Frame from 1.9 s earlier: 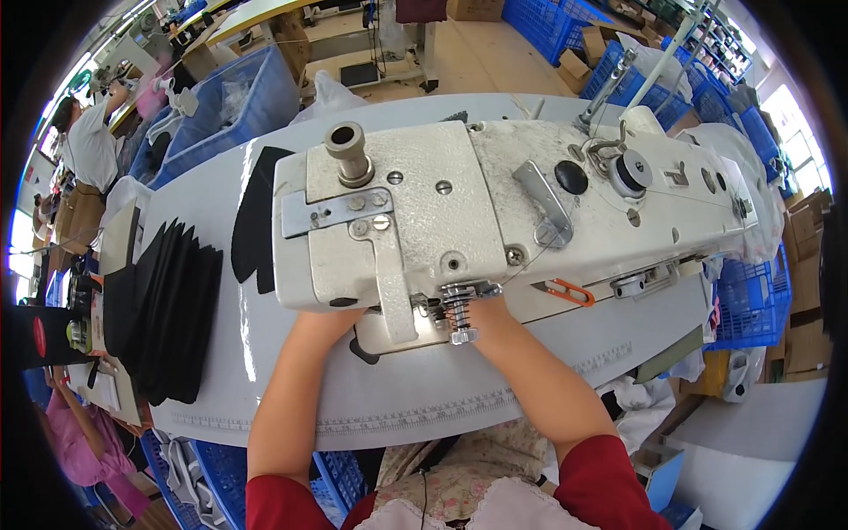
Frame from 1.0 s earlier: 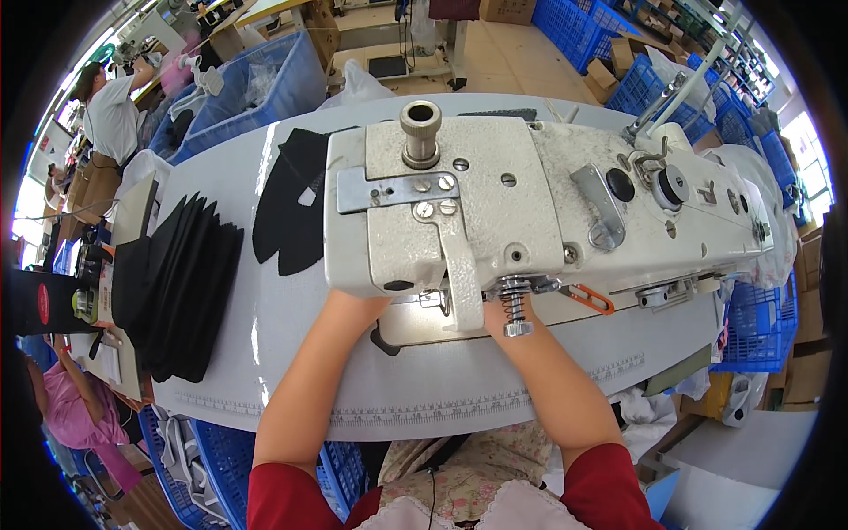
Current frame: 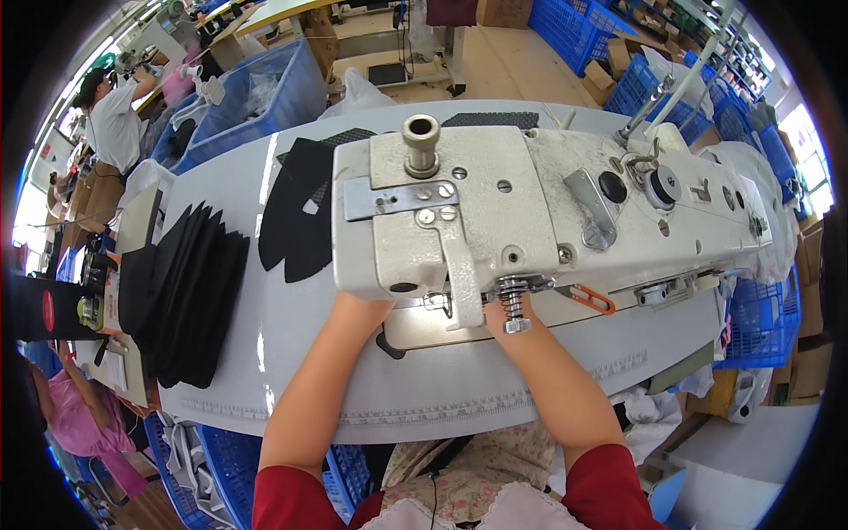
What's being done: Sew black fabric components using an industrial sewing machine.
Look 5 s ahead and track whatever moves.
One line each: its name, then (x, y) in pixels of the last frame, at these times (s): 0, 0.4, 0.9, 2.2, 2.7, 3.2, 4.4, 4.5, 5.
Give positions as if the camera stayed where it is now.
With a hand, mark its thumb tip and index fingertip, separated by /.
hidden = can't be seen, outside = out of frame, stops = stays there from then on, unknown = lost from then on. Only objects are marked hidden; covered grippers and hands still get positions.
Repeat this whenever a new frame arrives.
black fabric shoe upper: (484, 121) (360, 158) (124, 195) hidden hidden hidden hidden hidden hidden
black fabric shoe upper: (299, 212) (299, 212) (299, 212) (328, 186) (378, 121) (372, 136) (349, 140) (348, 141) (301, 190)
left hand: (403, 262)/(395, 232) (406, 253)/(403, 233) (113, 248)/(104, 246) (329, 204)/(317, 203) (426, 213)/(418, 188) (413, 293)/(406, 258) (405, 288)/(399, 245) (404, 289)/(397, 245) (410, 291)/(406, 263)
right hand: (459, 268)/(461, 244) (472, 277)/(480, 236) (472, 274)/(476, 239) (484, 272)/(484, 259) (480, 264)/(479, 254) (470, 275)/(467, 267) (435, 287)/(428, 278) (435, 287)/(427, 279) (461, 288)/(455, 276)

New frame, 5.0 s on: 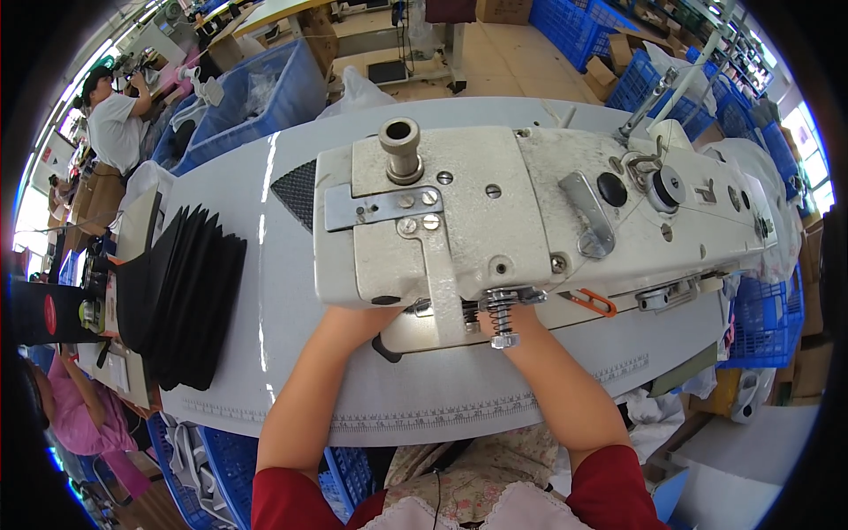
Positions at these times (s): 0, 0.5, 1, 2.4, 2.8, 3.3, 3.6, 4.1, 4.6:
black fabric shoe upper: (298, 189) (312, 219) (306, 229) (346, 222) (346, 221) (365, 205) (333, 197) (345, 192) (361, 195)
left hand: (410, 291)/(406, 263) (409, 272)/(402, 246) (401, 276)/(394, 241) (407, 265)/(399, 232) (409, 266)/(402, 236) (399, 253)/(385, 229) (350, 222)/(341, 212) (347, 221)/(338, 211) (344, 215)/(336, 209)
right hand: (463, 288)/(457, 276) (465, 281)/(464, 256) (462, 272)/(467, 247) (463, 280)/(474, 242) (471, 275)/(474, 240) (469, 266)/(472, 239) (460, 268)/(470, 238) (463, 267)/(466, 238) (482, 260)/(487, 234)

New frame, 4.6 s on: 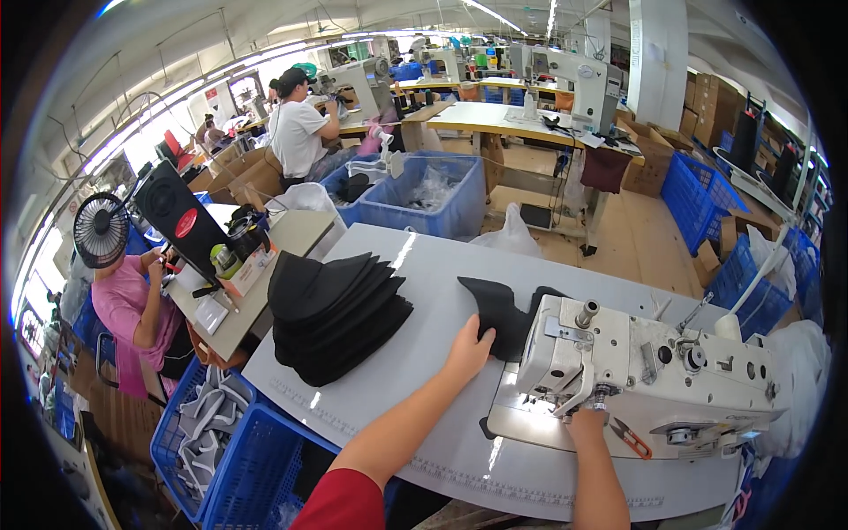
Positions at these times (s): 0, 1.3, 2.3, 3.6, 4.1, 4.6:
black fabric shoe upper: (505, 318) (303, 278) hidden hidden hidden hidden
thick stack of black fabric pieces: (335, 315) (335, 315) (344, 325) (349, 355) (343, 368) (335, 378)
left hand: (494, 327)/(488, 320) (292, 300)/(265, 288) (314, 324)/(310, 311) (306, 352)/(300, 345) (266, 414)/(276, 405) (289, 427)/(310, 420)
right hand: (565, 400)/(576, 383) (567, 407)/(580, 391) (334, 324)/(343, 304) (348, 345)/(350, 330) (355, 358)/(354, 347) (333, 389)/(342, 376)

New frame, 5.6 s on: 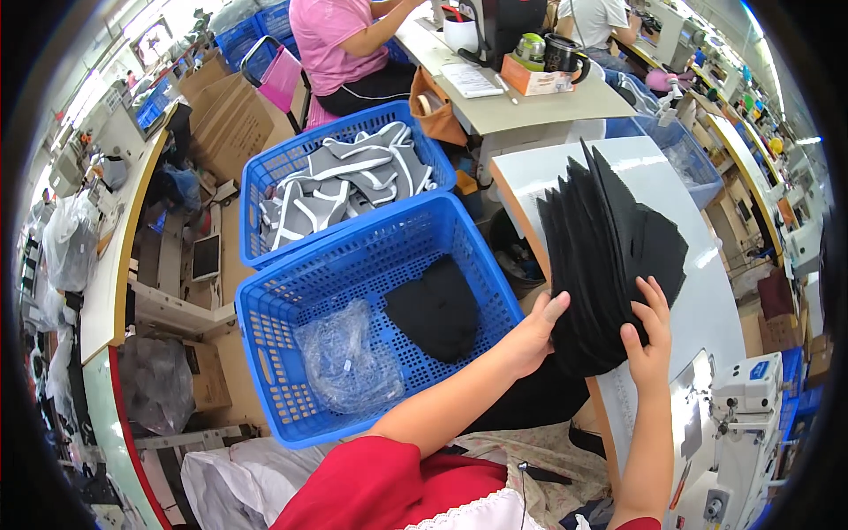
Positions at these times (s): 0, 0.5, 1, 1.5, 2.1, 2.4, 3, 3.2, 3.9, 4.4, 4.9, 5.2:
thick stack of black fabric pieces: (610, 265) (594, 276) (594, 284) (563, 295) (583, 296) (593, 298) (422, 279) (342, 274) (331, 320) (331, 314) (324, 324) (323, 340)
left hand: (558, 289)/(572, 292) (512, 282)/(567, 293) (527, 287)/(568, 296) (509, 290)/(551, 296) (530, 313)/(512, 277) (525, 316)/(516, 290) (363, 293)/(374, 282) (299, 300)/(308, 289) (293, 335)/(292, 318) (305, 337)/(302, 325) (298, 340)/(292, 323) (304, 368)/(305, 361)
right hand: (622, 325)/(629, 307) (604, 348)/(610, 323) (595, 361)/(600, 340) (564, 368)/(572, 357) (553, 353)/(562, 352) (547, 358)/(556, 356) (500, 359)/(517, 312) (556, 337)/(578, 299) (634, 245)/(644, 225) (588, 306)/(600, 285) stops

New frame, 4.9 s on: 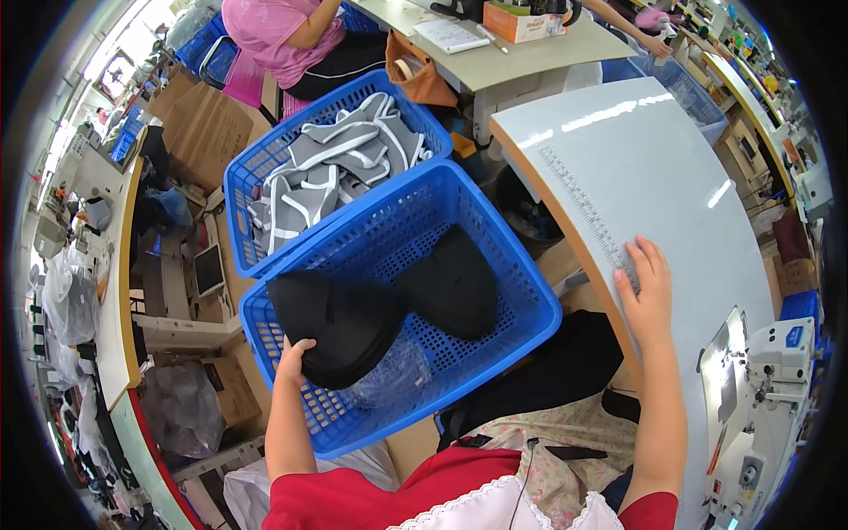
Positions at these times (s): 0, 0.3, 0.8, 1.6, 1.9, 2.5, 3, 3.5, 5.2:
thick stack of black fabric pieces: (335, 325) (338, 339) (354, 360) (366, 354) stops
smaller stack of black fabric pieces: (450, 285) (450, 285) (450, 285) (477, 281) (473, 276) (473, 270) (538, 190) (720, 253) (735, 292)
left hand: (312, 344)/(303, 326) (323, 369)/(324, 361) (350, 388)/(341, 390) (449, 295)/(450, 316) (438, 296)/(443, 312) (416, 281)/(424, 283) (414, 202)/(417, 187) (681, 222)/(671, 222) (664, 304)/(682, 293)
right hand: (623, 274)/(634, 249) (622, 273)/(633, 247) (621, 277)/(632, 251) (616, 280)/(629, 254) (612, 280)/(626, 253) (610, 278)/(625, 251) (618, 269)/(622, 247) (729, 301)/(705, 277) (703, 322)/(701, 315)

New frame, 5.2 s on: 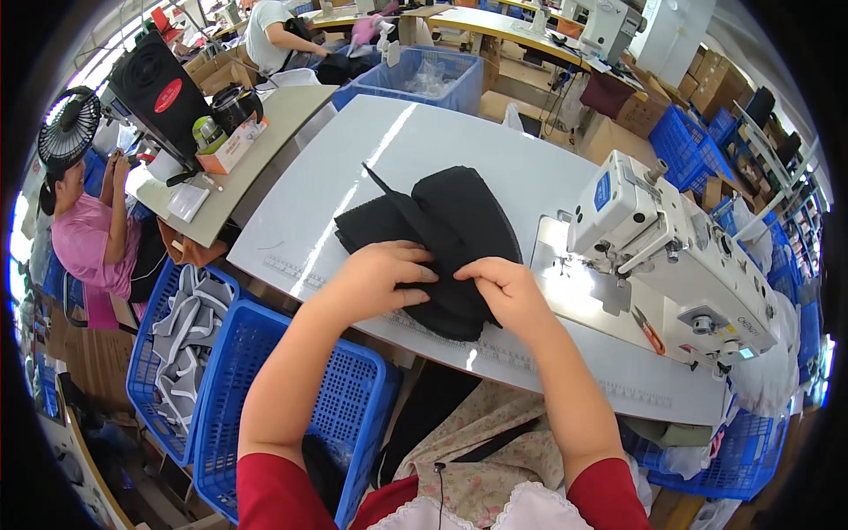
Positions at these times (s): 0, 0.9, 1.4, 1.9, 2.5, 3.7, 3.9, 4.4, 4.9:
left hand: (421, 299)/(433, 275) (421, 289)/(432, 272) (417, 291)/(430, 279) (432, 318)/(443, 293) (443, 286)/(447, 273) (434, 324)/(439, 304) (430, 324)/(439, 302) (440, 306)/(443, 293) (428, 319)/(440, 300)
right hand: (473, 281)/(469, 275) (470, 281)/(463, 274) (467, 279)/(471, 265) stops

